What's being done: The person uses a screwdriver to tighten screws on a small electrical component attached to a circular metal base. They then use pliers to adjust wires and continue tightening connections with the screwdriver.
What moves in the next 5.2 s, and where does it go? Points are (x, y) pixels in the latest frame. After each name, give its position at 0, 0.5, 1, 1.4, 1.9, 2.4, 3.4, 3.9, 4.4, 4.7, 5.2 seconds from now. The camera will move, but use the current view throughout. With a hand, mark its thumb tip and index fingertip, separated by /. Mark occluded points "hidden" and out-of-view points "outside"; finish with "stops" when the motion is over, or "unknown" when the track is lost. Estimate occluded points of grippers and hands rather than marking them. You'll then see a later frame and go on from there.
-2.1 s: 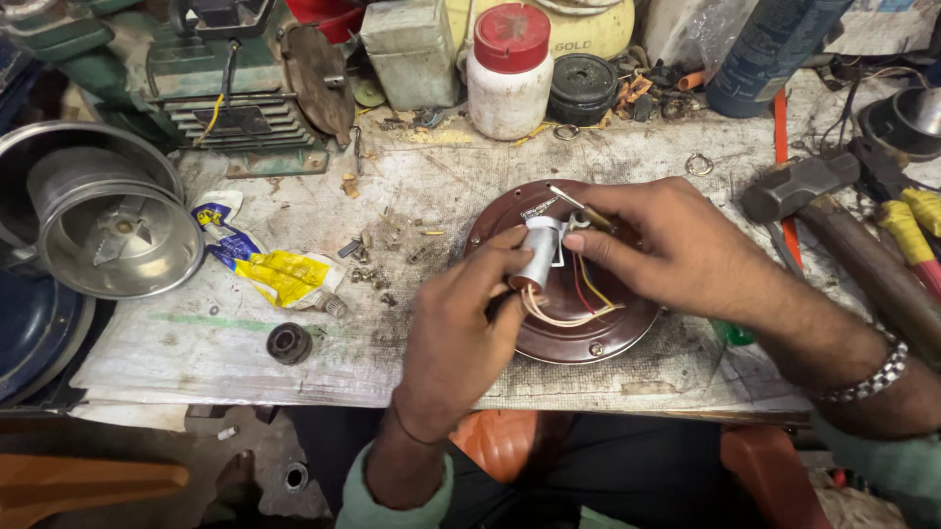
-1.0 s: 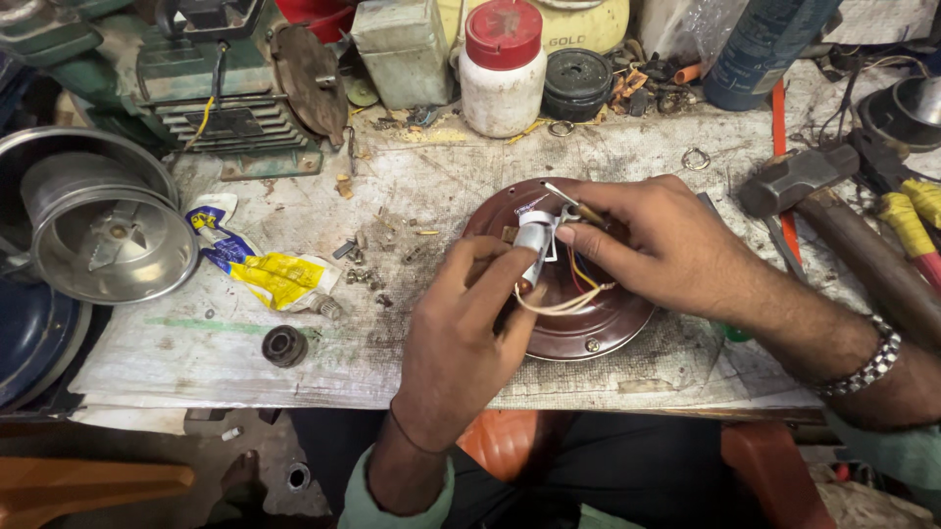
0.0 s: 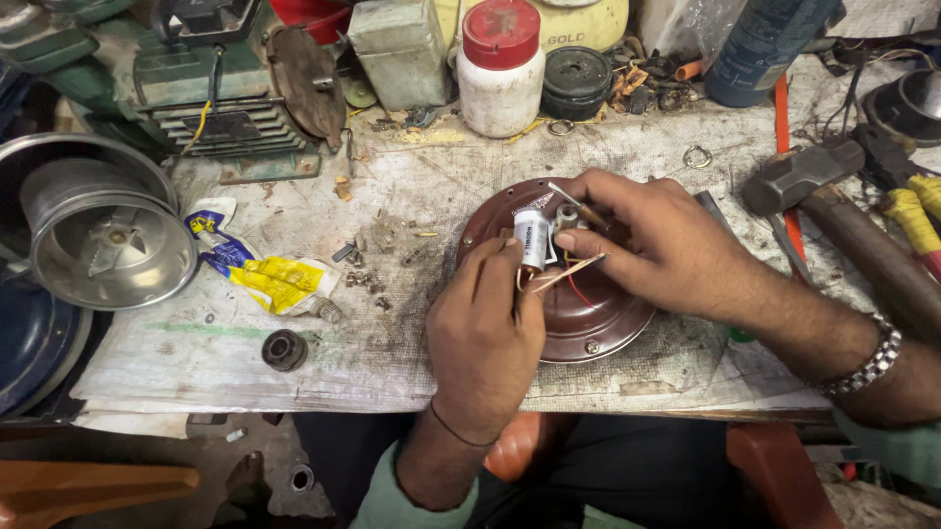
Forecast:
small amber-handled screwdriver: (597, 217) (596, 229) (601, 226) (658, 275) (672, 320) (676, 304) (654, 313) (645, 298) (634, 322) (623, 322) (613, 321)
left hand: (542, 275)/(518, 246) (567, 298)/(525, 191) (535, 299)/(515, 202) (554, 287)/(556, 251) (536, 289)/(563, 243) (501, 316)/(524, 230) (567, 307)/(574, 275) (525, 284)/(537, 255) (535, 284)/(496, 237) (536, 265)/(504, 287) (543, 263)/(508, 260)
right hand: (559, 242)/(565, 219) (568, 258)/(562, 224) (570, 254)/(553, 198) (625, 290)/(622, 244) (628, 314)/(625, 279) (627, 296)/(623, 269) (605, 313)/(606, 280) (607, 324)/(610, 282) (628, 338)/(603, 288) (618, 341)/(588, 298) (598, 334)/(581, 293)

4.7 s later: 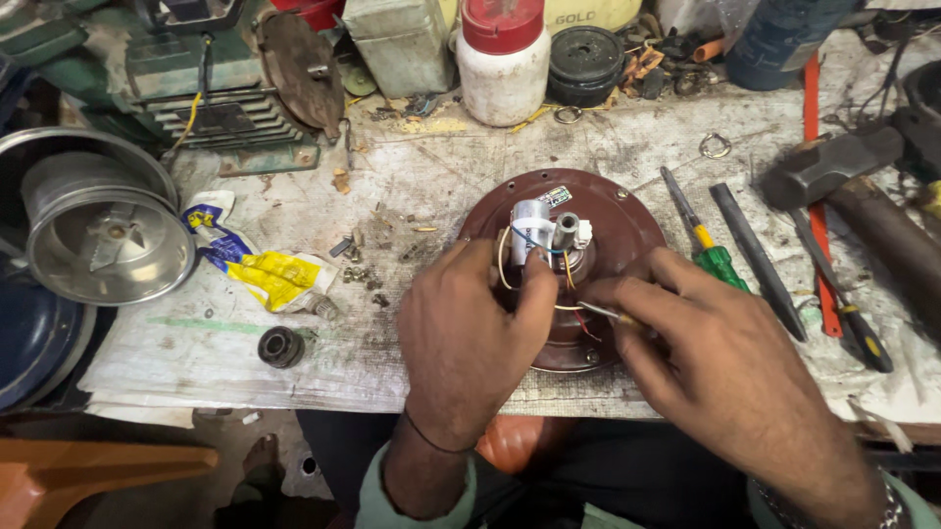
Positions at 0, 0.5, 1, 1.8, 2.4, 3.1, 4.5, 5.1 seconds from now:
small amber-handled screwdriver: (629, 320) (618, 320) (617, 318) (650, 296) (678, 271) (669, 282) (662, 266) (635, 291)
white cylindrical capacitor with wires: (529, 231) (531, 224) (527, 224) (526, 220) (530, 219) (534, 220) (547, 215) (542, 215)
left hand: (538, 262)/(505, 283) (546, 259)/(510, 255) (528, 252)/(514, 252) (537, 251)/(506, 246) (591, 291)/(606, 257) (573, 300)/(590, 279) (552, 283)/(548, 272) (561, 297)/(561, 280)
right hand: (623, 340)/(593, 295) (602, 334)/(585, 290) (595, 329)/(578, 284) (624, 313)/(624, 274) (636, 284)/(638, 249) (615, 292)/(619, 270) (671, 293)/(670, 250) (604, 292)/(609, 266)

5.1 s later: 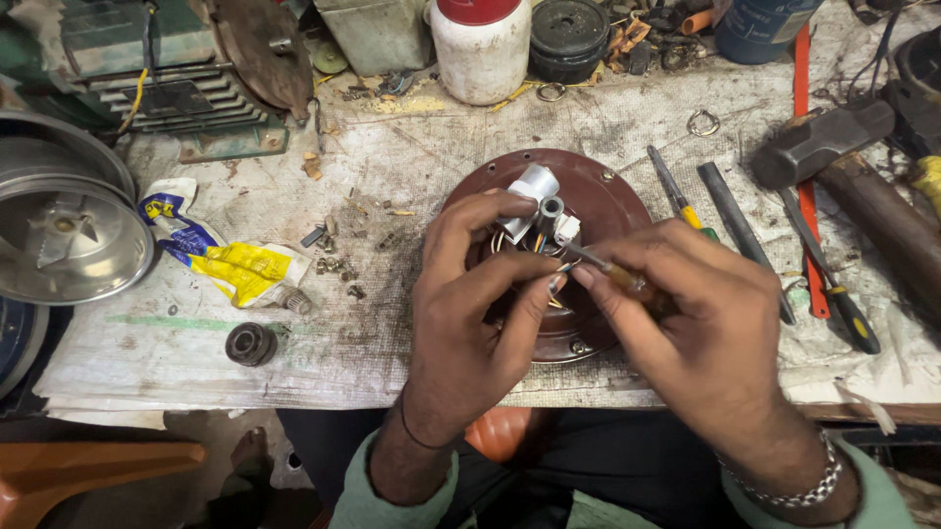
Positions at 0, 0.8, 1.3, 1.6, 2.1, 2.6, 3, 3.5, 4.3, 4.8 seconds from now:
small amber-handled screwdriver: (623, 276) (636, 299) (632, 249) (608, 303) (633, 254) (650, 277) (649, 270) (640, 266) stops
left hand: (547, 284)/(547, 266) (554, 285)/(552, 265) (552, 288)/(555, 268) (551, 283)/(553, 263) (542, 268)/(544, 249) (539, 264)/(531, 256) (538, 261)/(533, 251) (526, 257)/(523, 245) (536, 255)/(525, 248) (542, 255)/(528, 249)
right hand: (591, 278)/(596, 250) (607, 299)/(609, 260) (602, 278)/(589, 272) (598, 299)/(601, 258) (606, 279)/(620, 230) (648, 301)/(646, 263) (646, 294)/(651, 261) (629, 282)/(633, 250) (633, 294)/(634, 252) (641, 283)/(639, 250)

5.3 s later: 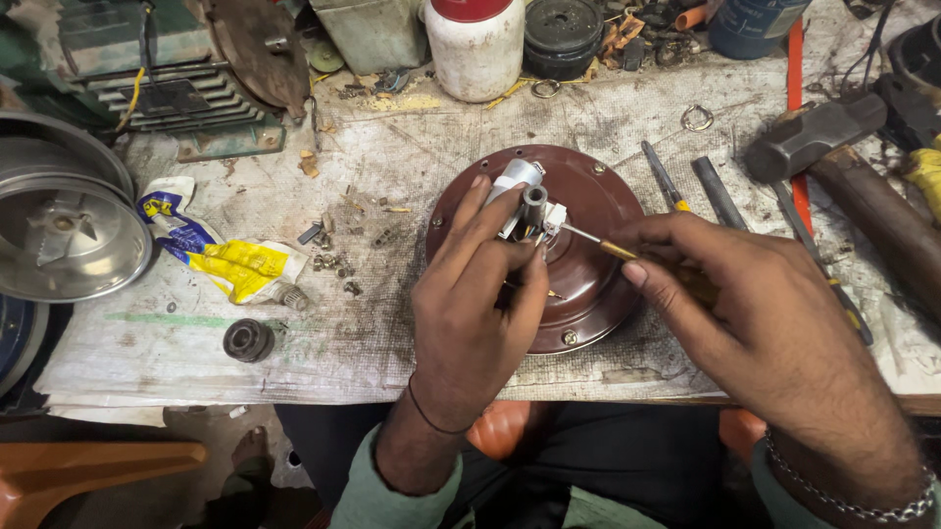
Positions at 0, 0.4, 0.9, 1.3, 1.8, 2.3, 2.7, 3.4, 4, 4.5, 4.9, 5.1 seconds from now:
right hand: (633, 278)/(631, 247) (631, 281)/(632, 244) (634, 277)/(628, 241) (635, 276)/(626, 237) (634, 282)/(627, 237) (631, 281)/(621, 233) (637, 272)/(626, 232) (636, 277)/(628, 242) (627, 282)/(623, 242) (628, 269)/(619, 230) (617, 266)/(613, 230) (618, 270)/(617, 230)

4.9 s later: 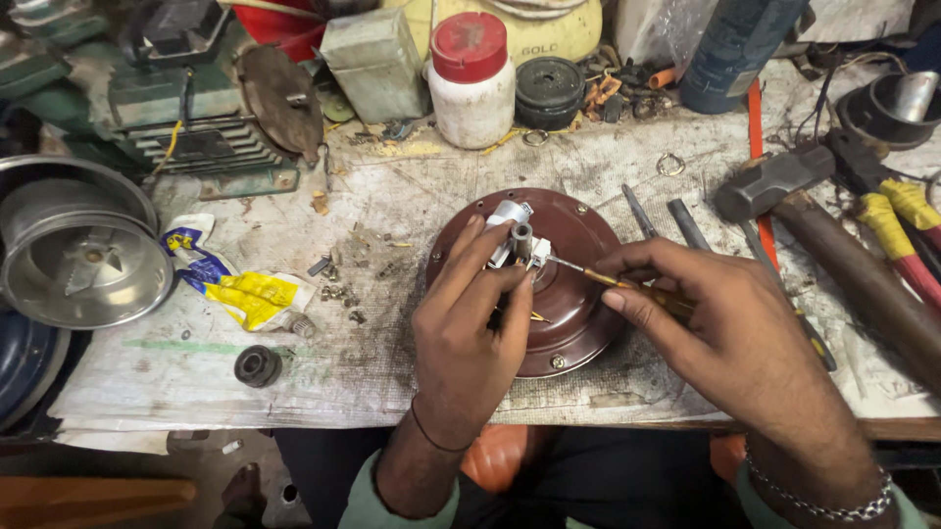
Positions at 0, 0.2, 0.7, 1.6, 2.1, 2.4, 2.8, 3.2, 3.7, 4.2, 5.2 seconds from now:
small amber-handled screwdriver: (626, 288) (626, 286) (626, 285) (625, 284) (628, 287) (632, 286) (634, 285) (618, 276) (621, 290) (606, 280) (589, 284)
left hand: (526, 280)/(518, 274) (527, 277)/(519, 270) (533, 276)/(526, 267) (536, 274)/(527, 272) (538, 275)/(532, 272) (541, 275)/(531, 270) (542, 271)/(535, 261) (549, 266)/(537, 260) (547, 263)/(534, 260) (545, 263)/(529, 257) (530, 268)/(521, 256)
right hand: (604, 297)/(600, 264) (606, 301)/(604, 264) (625, 297)/(615, 271) (623, 308)/(613, 269) (622, 307)/(620, 272) (630, 313)/(623, 272) (627, 312)/(627, 272) (629, 289)/(623, 262) (611, 311)/(616, 271) (612, 311)/(613, 278) (604, 328)/(606, 300)

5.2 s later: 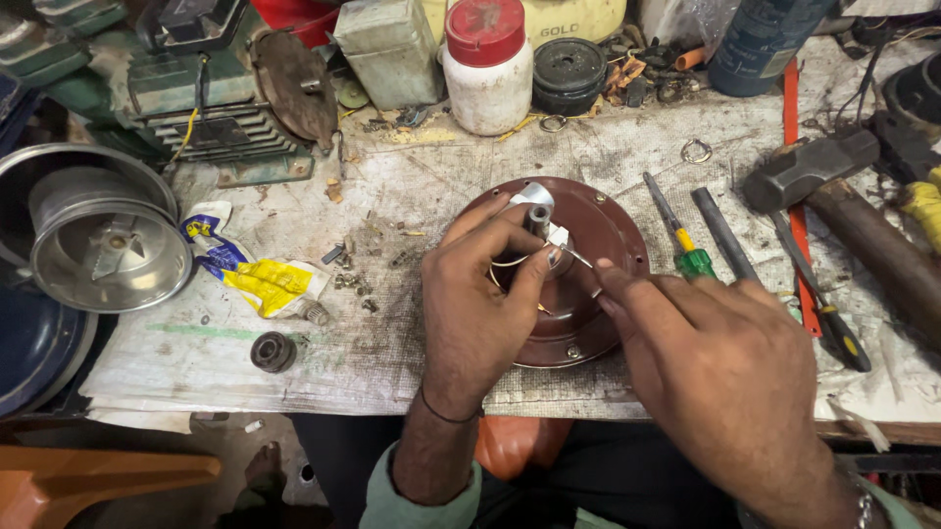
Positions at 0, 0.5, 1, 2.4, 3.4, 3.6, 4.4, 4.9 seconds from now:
small amber-handled screwdriver: (606, 276) (606, 275) (618, 295) (613, 288) (634, 296) (637, 305) (648, 295) (632, 311)
left hand: (545, 259)/(535, 246) (548, 257)/(539, 250) (550, 259)/(539, 249) (552, 262)/(542, 253) (555, 267)/(547, 251) (544, 276)/(536, 245) (561, 311)/(573, 289) (551, 309)/(566, 290)
right hand: (620, 321)/(623, 293) (617, 313)/(607, 266) (609, 312)/(630, 295) (609, 293)/(599, 261) (621, 317)/(613, 251) (616, 323)/(642, 283) (601, 301)/(622, 268) (617, 307)/(614, 274)

